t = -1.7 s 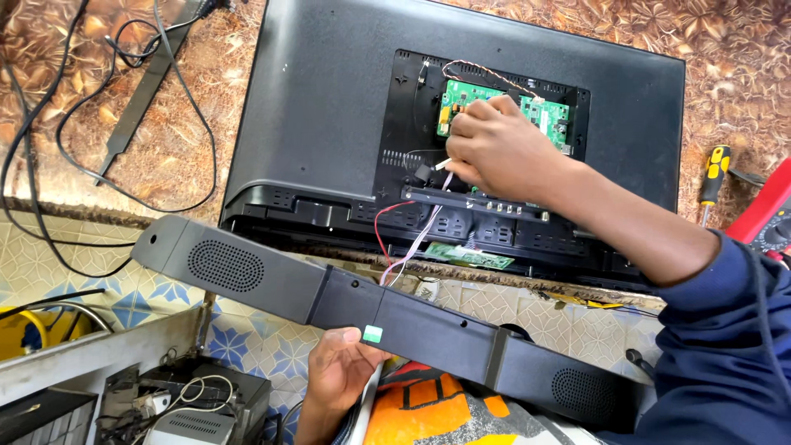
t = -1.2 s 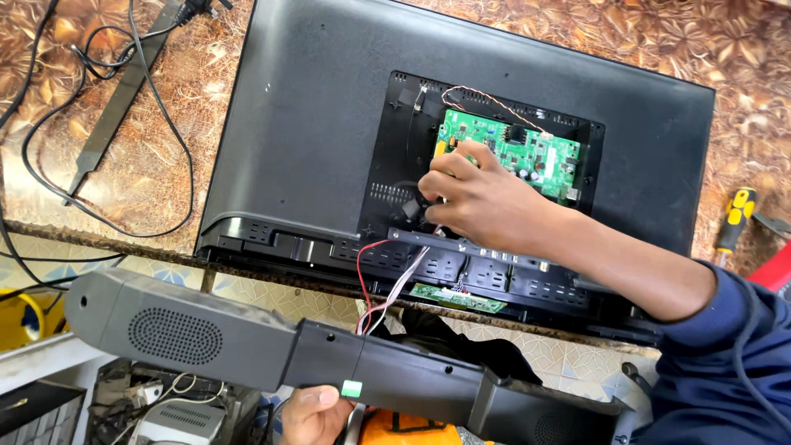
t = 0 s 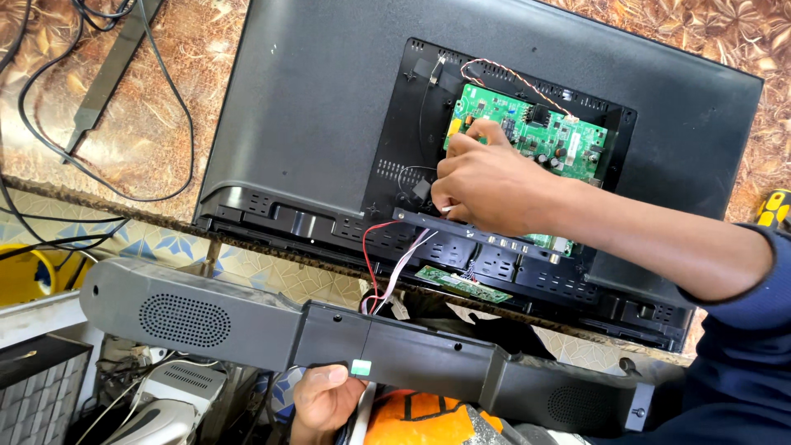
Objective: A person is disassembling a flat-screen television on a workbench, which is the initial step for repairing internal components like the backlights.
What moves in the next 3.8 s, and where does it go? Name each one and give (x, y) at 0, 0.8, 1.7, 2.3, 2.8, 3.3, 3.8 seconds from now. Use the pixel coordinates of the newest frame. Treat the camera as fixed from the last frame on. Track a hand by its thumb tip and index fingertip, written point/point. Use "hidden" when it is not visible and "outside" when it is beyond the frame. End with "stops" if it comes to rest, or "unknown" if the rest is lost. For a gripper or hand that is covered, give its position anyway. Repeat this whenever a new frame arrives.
long black speaker bar with wires: (371, 350) (367, 342) (363, 339) (357, 340) (360, 345) (360, 345) (374, 352)
left hand: (341, 372)/(368, 361) (346, 368)/(368, 372) (349, 365)/(367, 372) (344, 367)/(355, 383) (348, 371)/(333, 391) (349, 375)/(345, 390) (359, 381)/(361, 386)
right hand: (446, 213)/(458, 218) (458, 220)/(468, 214) (461, 234)/(441, 213) (462, 210)/(466, 224) (431, 209)/(449, 225) (448, 239)/(437, 218) (471, 250)/(452, 258)

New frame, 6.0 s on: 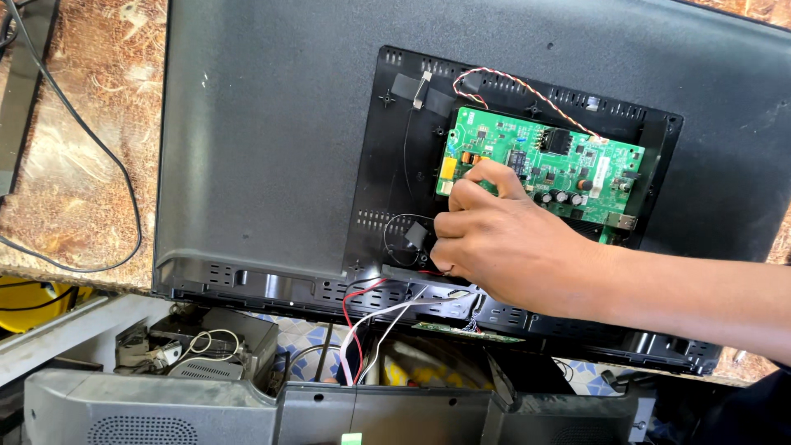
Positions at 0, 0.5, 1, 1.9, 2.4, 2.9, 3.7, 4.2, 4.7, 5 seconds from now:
long black speaker bar with wires: hidden hidden (330, 436) outside outside outside outside outside hidden hidden
right hand: (442, 242)/(475, 268) (440, 300)/(432, 272) (421, 374)/(383, 377) outside/(235, 443) outside (315, 349)/(317, 323) (365, 341)/(377, 334) (339, 354)/(354, 345) (353, 387)/(340, 370) outside/(344, 442)

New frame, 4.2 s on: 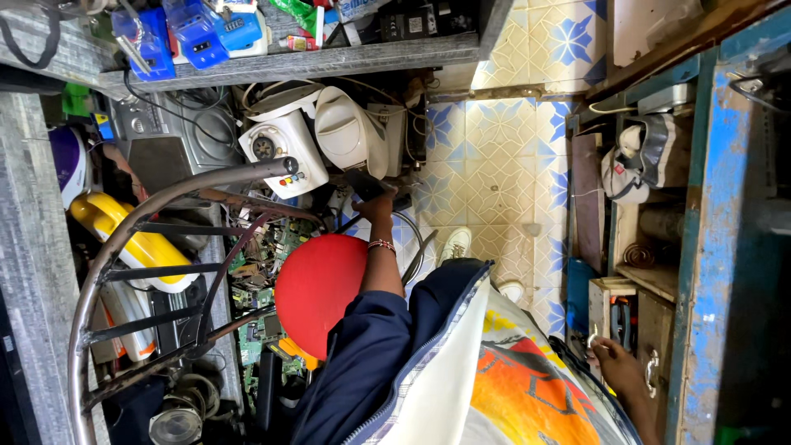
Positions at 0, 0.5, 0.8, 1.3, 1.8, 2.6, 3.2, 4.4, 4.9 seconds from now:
left hand: (395, 185)/(353, 202) (520, 246)/(505, 242) (776, 331)/(762, 329) outside outside outside outside outside outside
right hand: (596, 338)/(592, 343) (611, 380)/(616, 358) outside outside outside outside outside outside outside

